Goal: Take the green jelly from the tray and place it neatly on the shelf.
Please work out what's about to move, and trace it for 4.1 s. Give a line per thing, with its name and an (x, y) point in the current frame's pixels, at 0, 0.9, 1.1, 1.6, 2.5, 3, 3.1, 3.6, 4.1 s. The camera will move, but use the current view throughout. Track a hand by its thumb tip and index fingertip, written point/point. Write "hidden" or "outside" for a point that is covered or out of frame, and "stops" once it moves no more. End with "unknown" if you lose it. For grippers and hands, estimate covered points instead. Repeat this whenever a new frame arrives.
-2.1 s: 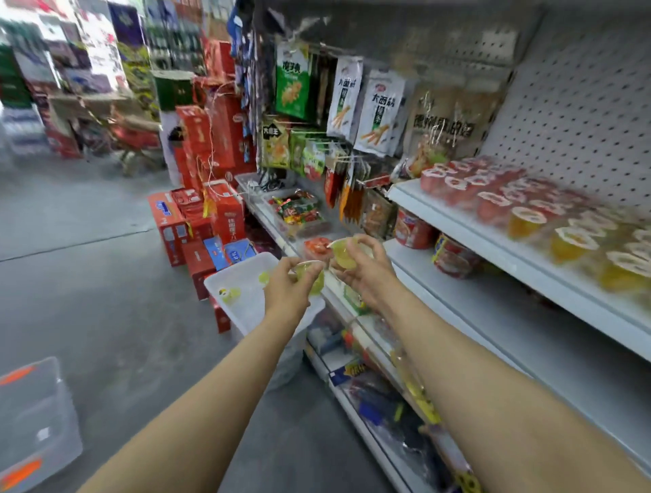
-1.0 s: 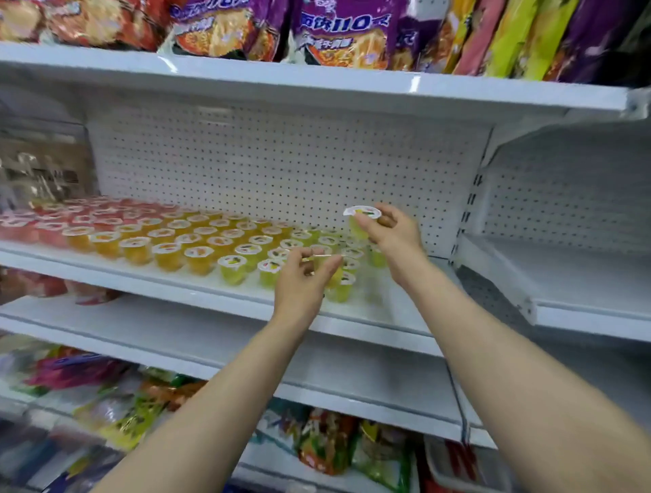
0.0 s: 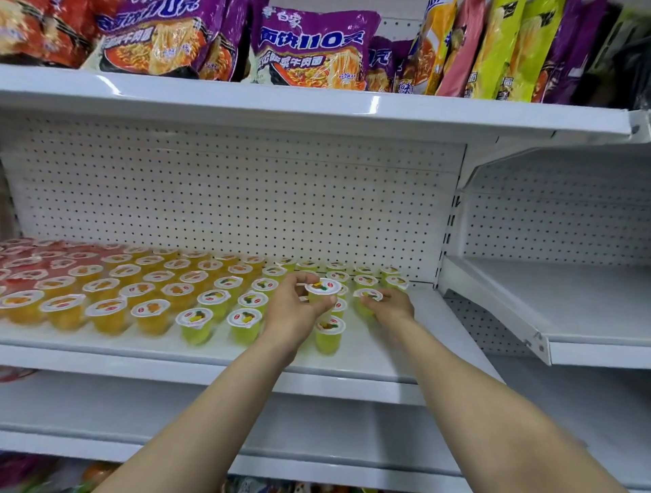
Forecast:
green jelly cup: (322, 293) (393, 284) (404, 297) stops
left hand: (336, 297)/(321, 280) (381, 298)/(368, 280) (376, 314)/(371, 292) (377, 319)/(370, 293) (184, 283)/(154, 263) outside outside outside outside
right hand: (360, 295)/(375, 292) (394, 281)/(400, 275) (396, 297)/(404, 289) (399, 300)/(409, 290) (213, 272)/(218, 248) outside outside outside outside

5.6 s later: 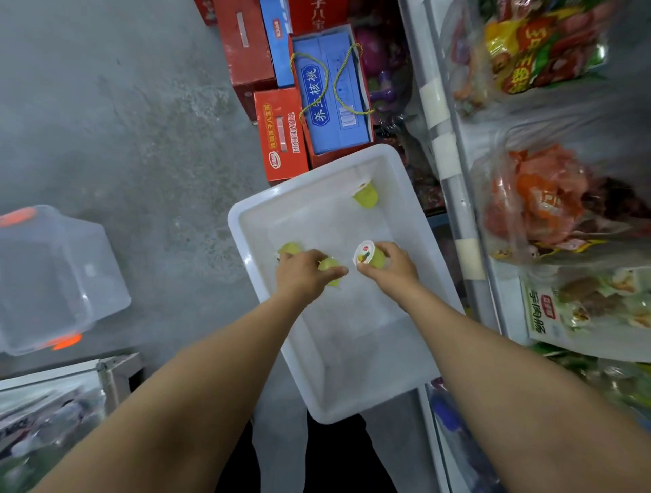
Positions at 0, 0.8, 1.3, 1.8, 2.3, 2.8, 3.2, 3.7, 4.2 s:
green jelly cup: (370, 256) outside hidden hidden hidden hidden hidden hidden hidden
green jelly cup: (330, 270) outside hidden hidden hidden hidden hidden hidden hidden
left hand: (346, 265)/(325, 259) outside unknown
right hand: (357, 266)/(372, 249) outside unknown

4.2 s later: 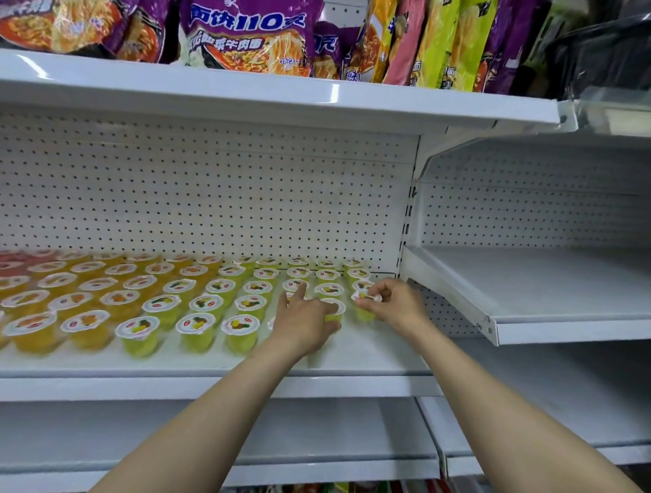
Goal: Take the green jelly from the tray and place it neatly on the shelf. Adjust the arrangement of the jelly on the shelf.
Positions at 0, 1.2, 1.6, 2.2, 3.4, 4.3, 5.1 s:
left hand: (340, 318)/(339, 301) (198, 282)/(169, 270) outside unknown
right hand: (352, 301)/(370, 301) (223, 274)/(232, 255) outside unknown

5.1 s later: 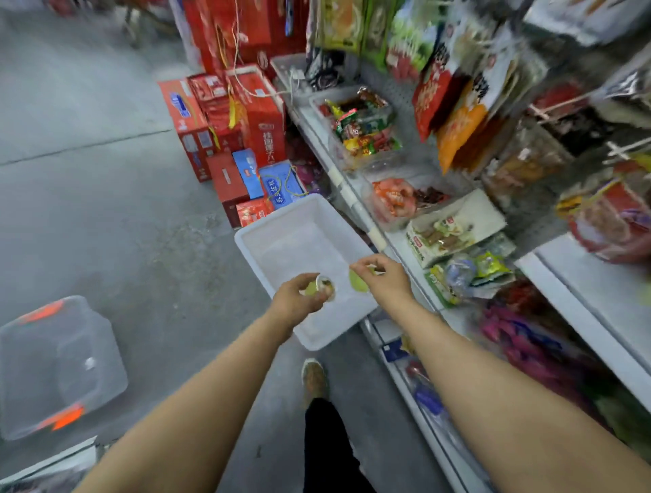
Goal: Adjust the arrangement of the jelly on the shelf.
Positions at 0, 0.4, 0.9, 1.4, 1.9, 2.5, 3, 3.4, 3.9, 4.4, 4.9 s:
green jelly cup: (361, 278) (507, 380) hidden hidden hidden hidden hidden hidden hidden hidden hidden
green jelly cup: (317, 288) (420, 420) hidden hidden hidden hidden hidden hidden hidden hidden hidden
left hand: (330, 294)/(322, 281) (446, 422)/(417, 404) unknown
right hand: (352, 264)/(357, 268) (517, 369)/(517, 372) unknown

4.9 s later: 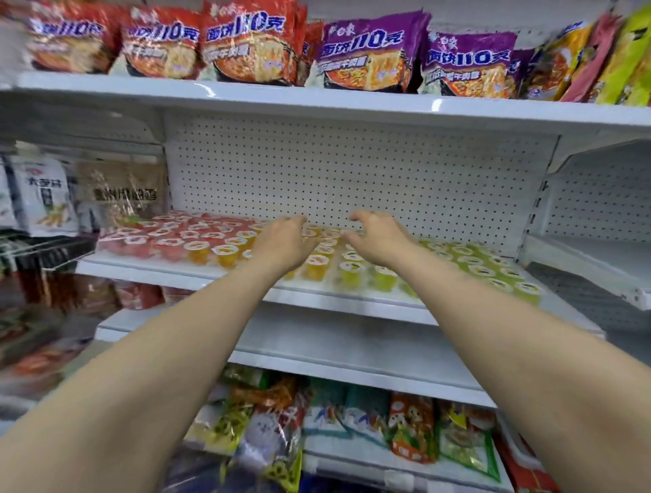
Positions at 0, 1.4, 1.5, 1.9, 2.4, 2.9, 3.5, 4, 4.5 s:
left hand: (319, 237)/(302, 218) (148, 195)/(149, 180) (148, 194)/(150, 182) (164, 204)/(169, 196) (174, 211)/(177, 204) (176, 213)/(179, 204) (164, 222)/(163, 218) (162, 216)/(161, 208) (152, 228)/(152, 225)
right hand: (341, 228)/(352, 215) (175, 192)/(184, 182) (174, 190)/(183, 182) (185, 202)/(193, 197) (189, 212)/(198, 211) (190, 212)/(200, 212) (179, 223)/(190, 219) (171, 216)/(183, 210) (164, 227)/(174, 223)

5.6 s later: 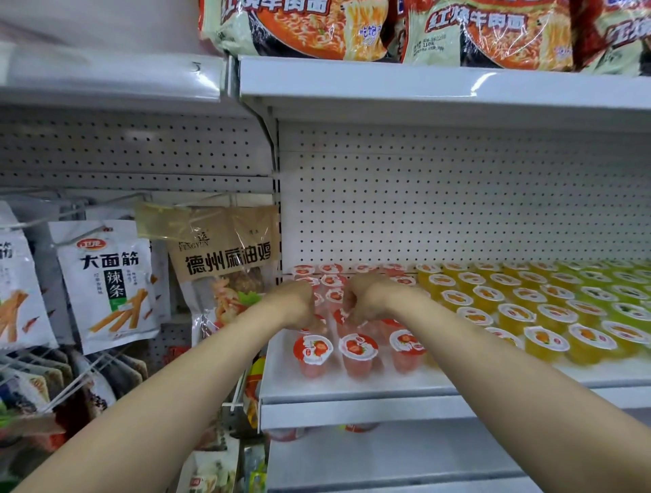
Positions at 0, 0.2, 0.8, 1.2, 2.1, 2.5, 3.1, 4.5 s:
left hand: (325, 326)/(305, 318) (322, 322)/(306, 318) (334, 360)/(312, 338) (321, 361)/(313, 328) (352, 300)/(334, 273) (375, 267)/(361, 262) (372, 271)/(357, 263) (390, 290)/(373, 277)
right hand: (348, 322)/(350, 309) (343, 321)/(348, 311) (355, 360)/(356, 333) (350, 358)/(350, 333) (383, 281)/(388, 256) (407, 258)/(413, 248) (393, 272)/(400, 263) (410, 290)/(416, 281)

